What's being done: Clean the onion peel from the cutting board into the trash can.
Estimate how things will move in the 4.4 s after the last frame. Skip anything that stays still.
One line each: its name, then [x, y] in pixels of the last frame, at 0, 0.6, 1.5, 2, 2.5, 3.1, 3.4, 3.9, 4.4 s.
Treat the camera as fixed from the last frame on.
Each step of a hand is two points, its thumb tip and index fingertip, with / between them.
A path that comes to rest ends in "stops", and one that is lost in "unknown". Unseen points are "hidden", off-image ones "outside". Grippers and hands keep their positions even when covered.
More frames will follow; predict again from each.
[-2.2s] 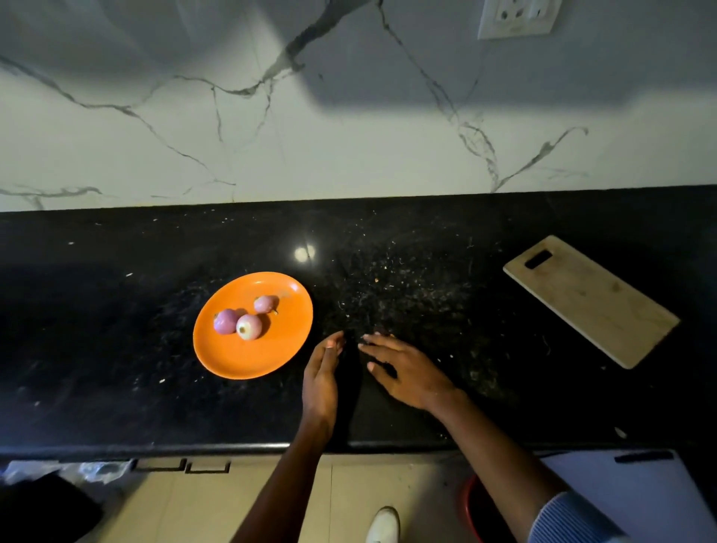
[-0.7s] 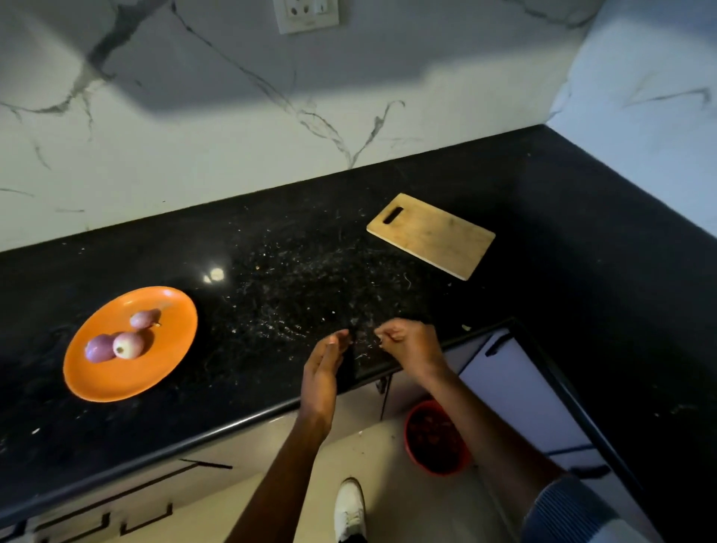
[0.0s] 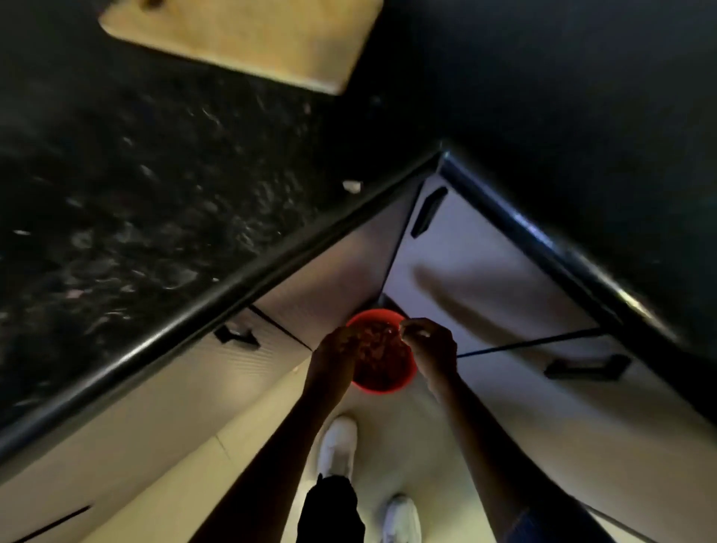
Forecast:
small pale onion peel piece: [352, 186] [352, 186] [352, 186] [352, 186] [352, 186] [342, 178] [417, 217] hidden hidden
left hand: [360, 340]/[362, 336] [374, 336]/[376, 328] [388, 211]/[406, 209] outside outside [283, 155]/[309, 148] [303, 160]/[325, 148] [253, 121]/[284, 101] outside
right hand: [397, 331]/[395, 330] [403, 343]/[398, 333] [456, 202]/[421, 217] outside outside/[8, 281] [389, 220]/[349, 182] [447, 236]/[415, 223] [434, 183]/[403, 162] outside

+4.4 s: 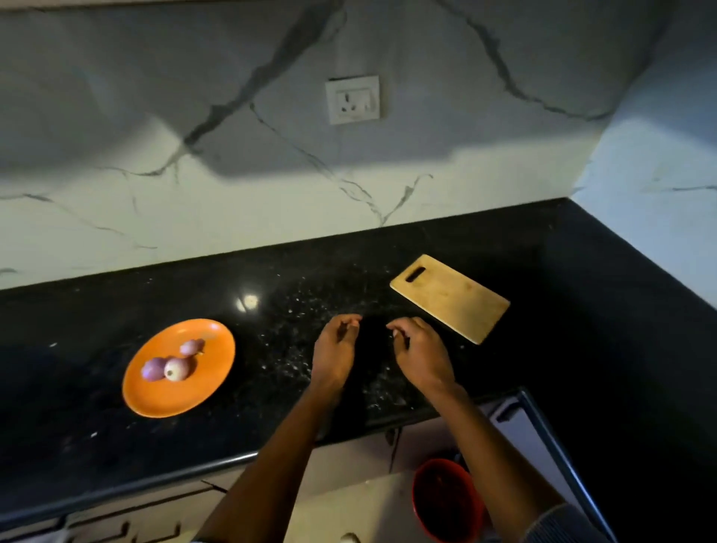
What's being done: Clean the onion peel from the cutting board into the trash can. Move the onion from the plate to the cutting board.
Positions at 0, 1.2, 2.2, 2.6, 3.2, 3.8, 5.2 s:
wooden cutting board: [450, 298] [452, 289] [378, 282] [306, 307] [298, 317] stops
purple peeled onion: [154, 368] [154, 368] [154, 368] [154, 368] [154, 368] [151, 368] [288, 308]
pale pink-white peeled onion: [176, 368] [176, 368] [176, 368] [176, 368] [176, 368] [176, 368] [305, 317]
left hand: [353, 323]/[361, 317] [411, 272]/[413, 273] [343, 269]/[336, 266] [270, 308]/[265, 311] [263, 317]/[261, 310] [139, 375]/[136, 359] [287, 314]/[286, 303]
right hand: [396, 335]/[388, 327] [437, 296]/[444, 288] [405, 284]/[415, 272] [336, 292]/[338, 279] [317, 306]/[318, 291] [179, 366]/[165, 340] [297, 328]/[297, 307]

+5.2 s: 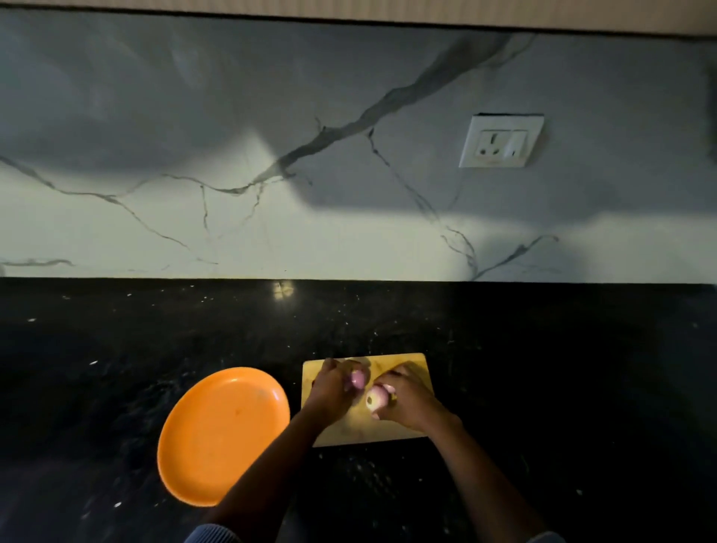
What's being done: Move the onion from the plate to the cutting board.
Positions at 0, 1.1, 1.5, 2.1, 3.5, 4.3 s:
purple peeled onion: [357, 378] [358, 383] [360, 384] [363, 384] [374, 448] [374, 448]
pale pink-white peeled onion: [378, 397] [378, 399] [379, 399] [381, 402] [400, 470] [400, 470]
small pink peeled onion: hidden [390, 383] [391, 385] [393, 387] [419, 453] [419, 453]
left hand: [356, 389]/[356, 371] [355, 394]/[355, 366] [357, 398]/[353, 372] [363, 405]/[358, 372] [351, 371]/[354, 379] [346, 423]/[337, 395]
right hand: [369, 417]/[370, 383] [381, 404]/[382, 360] [379, 406]/[380, 369] [378, 408]/[380, 373] [409, 368]/[403, 364] [397, 422]/[405, 393]

